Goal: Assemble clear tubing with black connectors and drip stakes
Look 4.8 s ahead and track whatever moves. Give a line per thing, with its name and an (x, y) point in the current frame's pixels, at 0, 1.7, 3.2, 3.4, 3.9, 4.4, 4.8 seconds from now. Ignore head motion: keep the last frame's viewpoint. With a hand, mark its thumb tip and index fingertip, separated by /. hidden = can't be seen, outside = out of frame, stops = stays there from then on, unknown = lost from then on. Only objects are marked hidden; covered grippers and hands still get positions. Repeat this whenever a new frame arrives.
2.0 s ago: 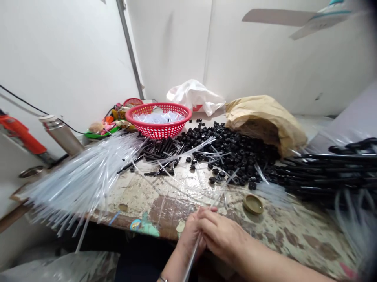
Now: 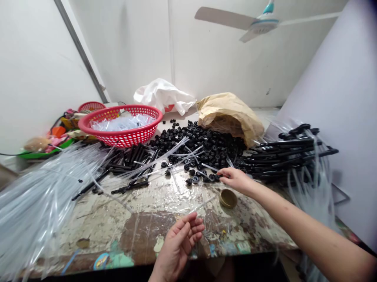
long clear tube: (200, 208) (188, 224) (174, 228) (179, 222) (175, 216) (176, 218) (205, 221)
round black connector: (217, 178) (191, 230) (196, 227) (196, 228) (195, 230) (195, 226) (193, 226)
left hand: (190, 223)/(195, 215) (187, 223)/(194, 215) (196, 231)/(194, 216) (193, 227)/(195, 218) (194, 227)/(195, 219) (196, 231)/(194, 214) (192, 229)/(191, 215)
right hand: (222, 178)/(218, 176) (198, 221)/(193, 222) (249, 196)/(244, 196) (251, 198)/(245, 195) (257, 202)/(250, 199) (256, 206)/(251, 204) (235, 224)/(226, 222)

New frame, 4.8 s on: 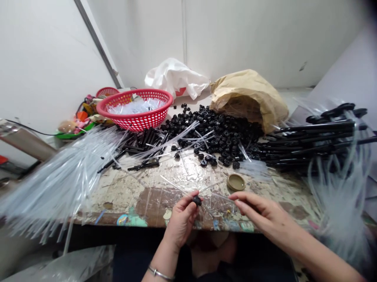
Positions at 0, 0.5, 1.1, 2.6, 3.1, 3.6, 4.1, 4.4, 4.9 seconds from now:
long clear tube: (209, 199) (205, 203) (206, 207) (228, 217) (205, 211) (188, 204) (192, 207) (197, 210) (213, 218)
round black connector: (197, 201) (194, 201) (198, 203) (192, 202) (184, 199) (183, 200) (182, 201) (182, 202) (184, 198)
black drip stake: (144, 165) (144, 165) (144, 165) (144, 165) (144, 165) (142, 170) (168, 165) (189, 172) (255, 200)
left hand: (196, 203)/(196, 193) (193, 202)/(194, 193) (197, 205)/(198, 197) (188, 199)/(189, 196) (182, 196)/(184, 193) (179, 199)/(182, 196) (179, 199)/(182, 196) (179, 199)/(182, 195) (183, 197)/(185, 193)
right hand: (239, 203)/(230, 201) (220, 206)/(212, 205) (214, 211)/(209, 212) unknown

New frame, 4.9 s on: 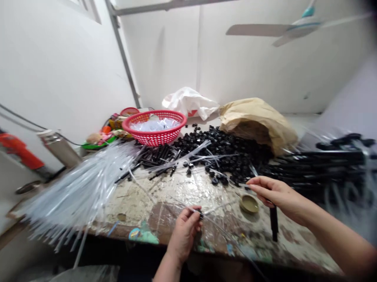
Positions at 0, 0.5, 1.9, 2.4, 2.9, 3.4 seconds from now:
long clear tube: (230, 239) (254, 256) (209, 224) (207, 223) stops
black drip stake: (274, 222) hidden (236, 254) (232, 253) (227, 250) (224, 240)
short clear tube: (243, 186) (254, 197) (208, 215) (205, 216) (203, 217) hidden
right hand: (248, 186)/(244, 188) (261, 204)/(257, 206) (214, 219)/(210, 220) (210, 219)/(206, 219) (207, 217)/(203, 219) (212, 226)/(205, 220)

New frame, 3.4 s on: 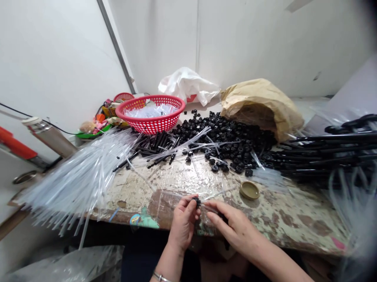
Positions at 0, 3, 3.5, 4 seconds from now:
long clear tube: (204, 207) (364, 200) outside outside
round black connector: (197, 202) outside stops
right hand: (212, 213)/(204, 207) (340, 241)/(334, 243) outside outside

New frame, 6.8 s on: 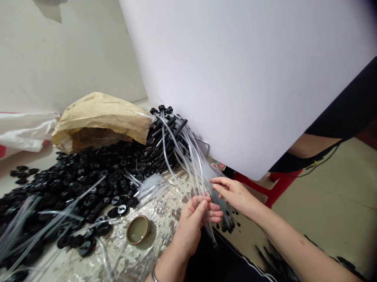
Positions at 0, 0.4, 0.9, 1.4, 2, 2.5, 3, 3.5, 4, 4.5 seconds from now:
left hand: (206, 201)/(210, 201) (198, 196)/(203, 196) (198, 195)/(203, 196) (201, 196)/(207, 198) (203, 197)/(206, 201) (208, 202)/(210, 201) (201, 195)/(202, 199) (200, 195)/(206, 196) (206, 199)/(208, 202) (200, 195)/(202, 205)
right hand: (214, 186)/(209, 182) (207, 185)/(207, 181) (210, 183)/(213, 186) (204, 186)/(209, 191) (203, 187)/(206, 190) (208, 178)/(205, 181) (206, 187)/(209, 184) (205, 184)/(209, 191) (214, 183)/(214, 189) (217, 204)/(209, 197)

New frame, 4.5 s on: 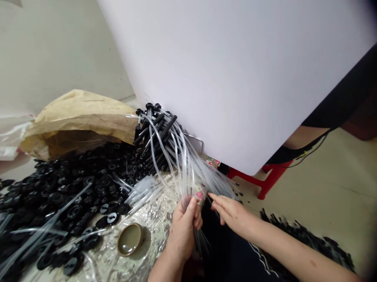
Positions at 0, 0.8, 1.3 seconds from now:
left hand: (195, 197)/(197, 208) (194, 198)/(195, 206) (195, 198)/(200, 199)
right hand: (213, 204)/(205, 196) (204, 205)/(206, 208) (208, 210)/(208, 210)

